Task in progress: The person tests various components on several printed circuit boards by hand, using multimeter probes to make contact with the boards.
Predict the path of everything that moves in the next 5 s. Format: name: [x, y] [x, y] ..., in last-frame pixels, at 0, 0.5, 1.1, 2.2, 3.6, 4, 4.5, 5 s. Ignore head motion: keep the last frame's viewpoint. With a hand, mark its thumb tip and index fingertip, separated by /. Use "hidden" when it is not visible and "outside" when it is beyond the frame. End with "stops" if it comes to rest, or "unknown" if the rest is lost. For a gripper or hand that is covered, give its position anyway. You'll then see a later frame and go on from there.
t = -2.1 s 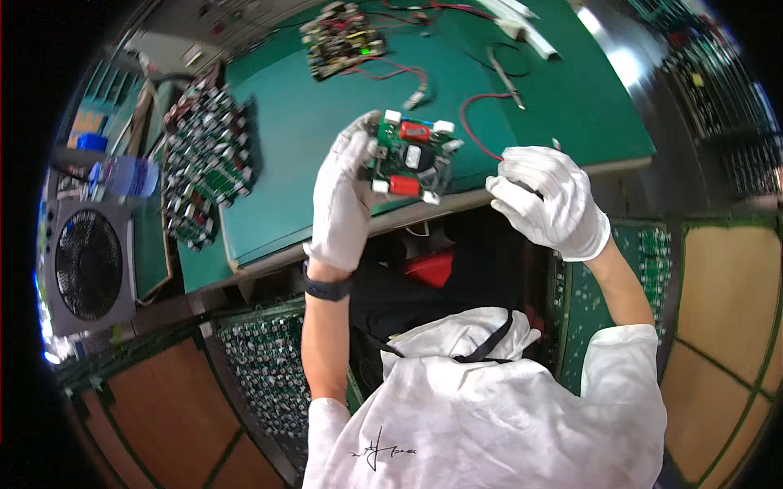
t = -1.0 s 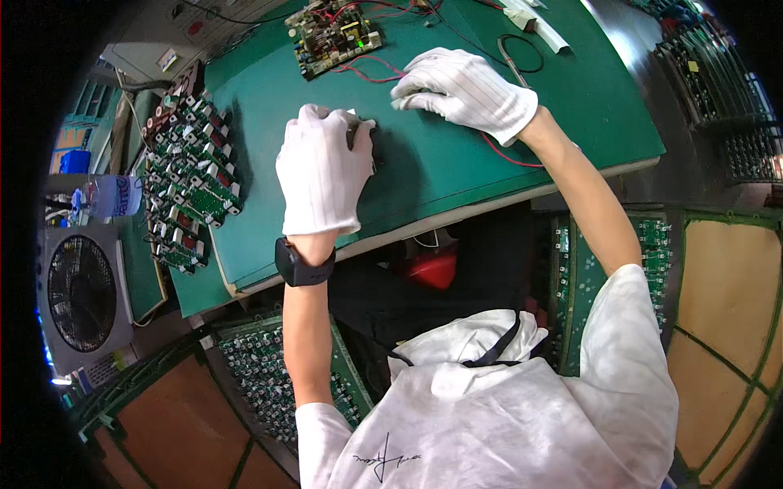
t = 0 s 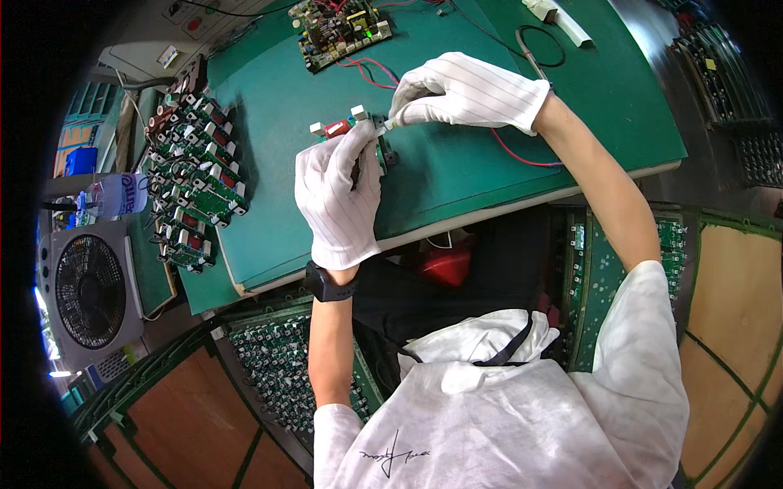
green circuit board with red capacitors: [361, 144] [359, 144] [345, 127] [349, 151] stops
gray test probe with black cable: [532, 60] [532, 60] [532, 60] [532, 71] [431, 51] [428, 73] [422, 90] [426, 98]
red test lead wire: [514, 155] [514, 155] [514, 155] [498, 121] [293, 55] [319, 62] [311, 77] [324, 81]
left hand: [367, 146]/[369, 125] [367, 145]/[370, 125] [377, 140]/[376, 117] [579, 134]/[585, 129] [304, 147]/[308, 128] [322, 156]/[319, 145] [324, 162]/[323, 148] [337, 163]/[331, 156]
right hand: [402, 120]/[402, 111] [400, 120]/[400, 112] [391, 120]/[393, 103] [517, 64]/[547, 72] [413, 54]/[411, 51] [405, 86]/[400, 80] [398, 107]/[389, 101] [408, 111]/[403, 107]

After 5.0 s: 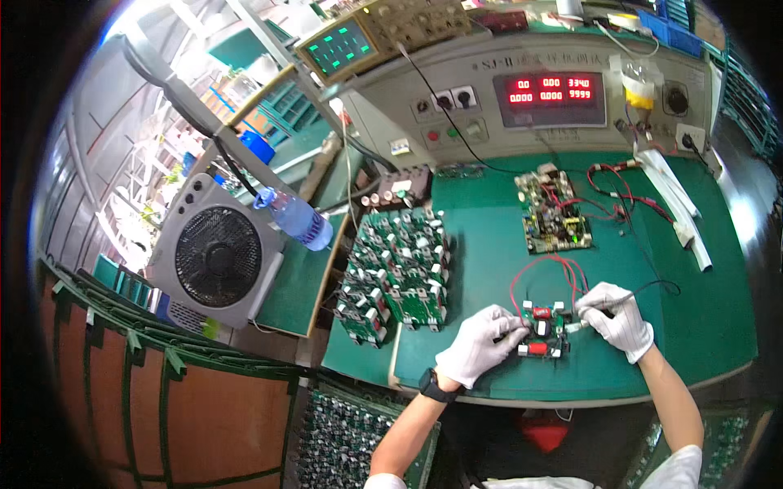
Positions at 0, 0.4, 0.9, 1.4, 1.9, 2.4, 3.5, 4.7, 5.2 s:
gray test probe with black cable: [597, 306] [617, 290] [604, 332] [609, 330] [605, 335] [598, 272] [548, 292] [546, 304] [547, 304]
red test lead wire: [533, 263] [526, 257] [540, 277] [539, 277] [545, 285] [525, 279] [508, 292] stops
right hand: [585, 314]/[583, 310] [612, 292]/[604, 292] [581, 339]/[578, 337] [576, 340]/[574, 337] [580, 345]/[578, 343] [575, 284]/[569, 281] [533, 308]/[539, 299] [527, 334]/[534, 327] [528, 334]/[534, 326]

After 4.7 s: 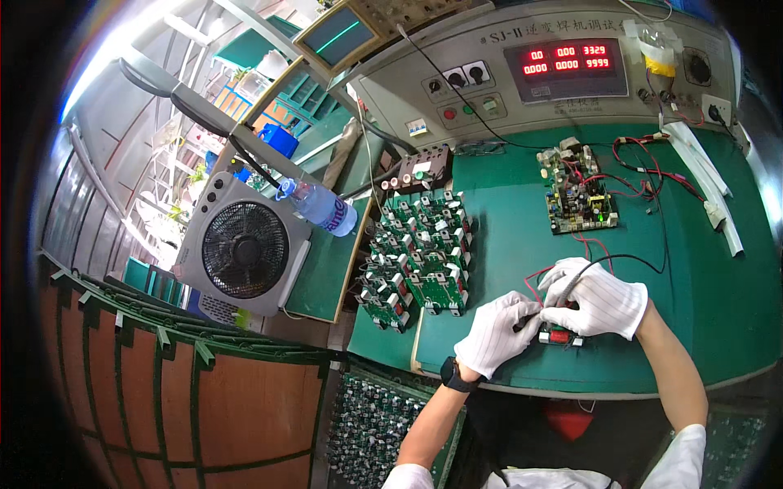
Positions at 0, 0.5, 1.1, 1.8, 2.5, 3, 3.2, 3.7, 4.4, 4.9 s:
green circuit board with red capacitors: [559, 329] [559, 329] [559, 329] [559, 329] [584, 315] [595, 316] [589, 315] [574, 319] [490, 344] [433, 352]
gray test probe with black cable: [566, 289] [567, 288] [659, 238] [672, 258] [684, 278] stops
red test lead wire: [529, 279] [528, 278] [564, 242] [656, 357] stops
white connector with red wires: [609, 302] [609, 302] [609, 302] [609, 302] [608, 300] [617, 300] [628, 278] [623, 292] [614, 312] [614, 312]
left hand: [538, 317]/[536, 309] [540, 317]/[536, 310] [585, 294]/[586, 285] [584, 314]/[577, 296] [602, 313]/[597, 304] [612, 315]/[607, 306] [612, 321]/[602, 309] [574, 353]/[572, 309] [502, 340]/[497, 322] [438, 344]/[449, 330]
right hand: [548, 319]/[556, 311] [549, 319]/[557, 311] [679, 202]/[654, 222] [652, 279]/[658, 264] [616, 303]/[617, 292] [625, 305]/[621, 295] [634, 293]/[630, 284] [600, 323]/[589, 313] [468, 321]/[464, 298] [428, 334]/[419, 310]

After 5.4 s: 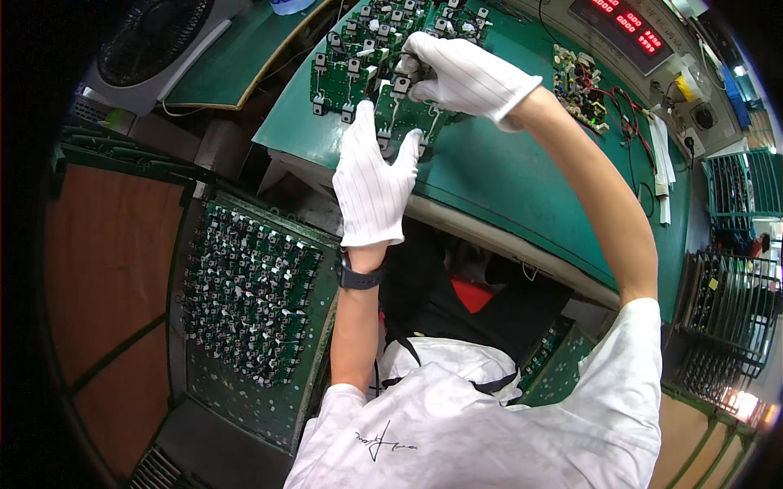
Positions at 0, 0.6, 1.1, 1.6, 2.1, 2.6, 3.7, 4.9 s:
green circuit board with red capacitors: [410, 119] [423, 107] [424, 104] [419, 104] hidden hidden hidden [418, 105]
green circuit board with red capacitors: hidden hidden hidden hidden hidden hidden [561, 455] [542, 174]
left hand: [416, 135]/[371, 104] [442, 132]/[404, 91] [442, 131]/[405, 92] [439, 131]/[401, 91] [423, 123]/[388, 93] [493, 166]/[489, 141] [573, 325]/[576, 304] [554, 139]/[541, 140]
right hand: [414, 89]/[415, 63] [422, 77]/[424, 54] [423, 48]/[439, 34] [592, 234]/[590, 222] [546, 337]/[540, 331] [527, 407]/[519, 410] [552, 463]/[558, 462] [586, 210]/[600, 198]

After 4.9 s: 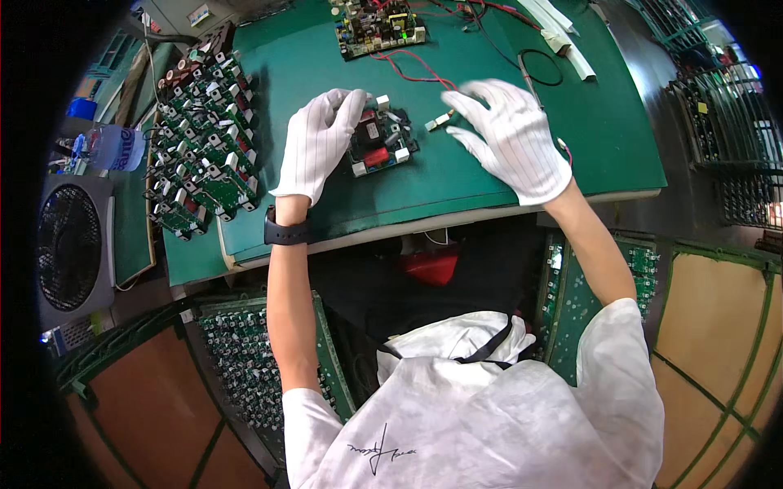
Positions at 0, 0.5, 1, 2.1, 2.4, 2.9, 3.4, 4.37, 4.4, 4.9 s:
green circuit board with red capacitors: [378, 137] [392, 128] [386, 136] [389, 141] [400, 132] [387, 128] stops
gray test probe with black cable: [529, 81] [529, 81] [529, 81] [529, 81] [529, 81] [529, 81] [550, 78] [459, 58] [459, 59] [457, 72]
red test lead wire: [568, 152] [568, 152] [568, 152] [568, 152] [568, 152] [568, 152] [521, 131] [361, 33] [362, 34] [360, 62]
white connector with red wires: [438, 121] [428, 85] [423, 107] [419, 114] [432, 102] [446, 104] stops
left hand: [359, 97]/[358, 104] [424, 141]/[381, 111] [402, 128]/[393, 119] [403, 131]/[397, 123] [418, 125]/[409, 112] [527, 193]/[543, 189] [567, 197]/[573, 190] [348, 109]/[349, 101] [351, 110]/[350, 102] [362, 139]/[358, 122]
right hand: [455, 135]/[462, 110] [440, 90]/[436, 78] [435, 106]/[425, 96] [434, 109]/[421, 101] [441, 100]/[427, 83] [524, 80]/[555, 94] [537, 65]/[542, 81] [461, 57]/[453, 54] [460, 59]/[452, 55] [444, 82]/[438, 77]

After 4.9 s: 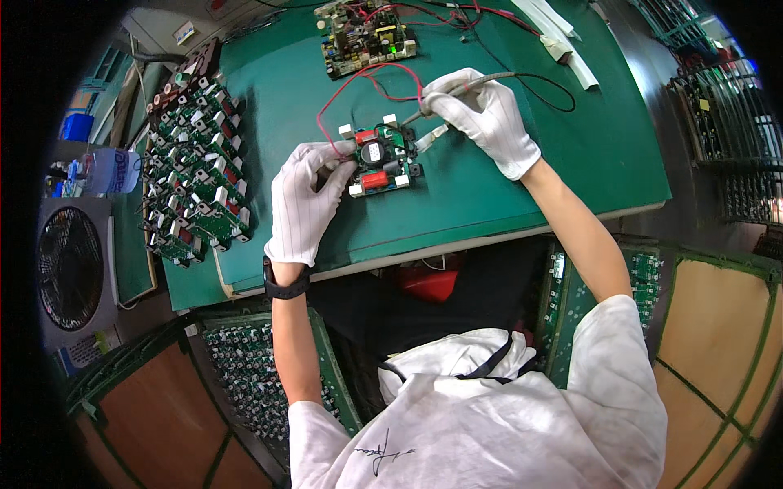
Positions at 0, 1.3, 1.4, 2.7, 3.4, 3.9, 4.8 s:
gray test probe with black cable: [448, 95] [452, 105] [479, 95] [466, 151] [466, 151] [362, 91] [353, 103]
red test lead wire: [346, 83] [330, 126] [354, 90] [374, 101] [340, 113] [317, 122] [324, 118]
left hand: [353, 165]/[348, 147] [348, 165]/[339, 168] [347, 165]/[342, 159] [354, 170]/[349, 159] [353, 165]/[342, 167] [348, 166]/[340, 161] [357, 171]/[348, 163]
right hand: [435, 103]/[430, 96] [428, 114]/[427, 109] [460, 95]/[456, 90] [436, 171]/[437, 161] [436, 161]/[437, 155] [351, 120]/[357, 115] [360, 137]/[360, 128]

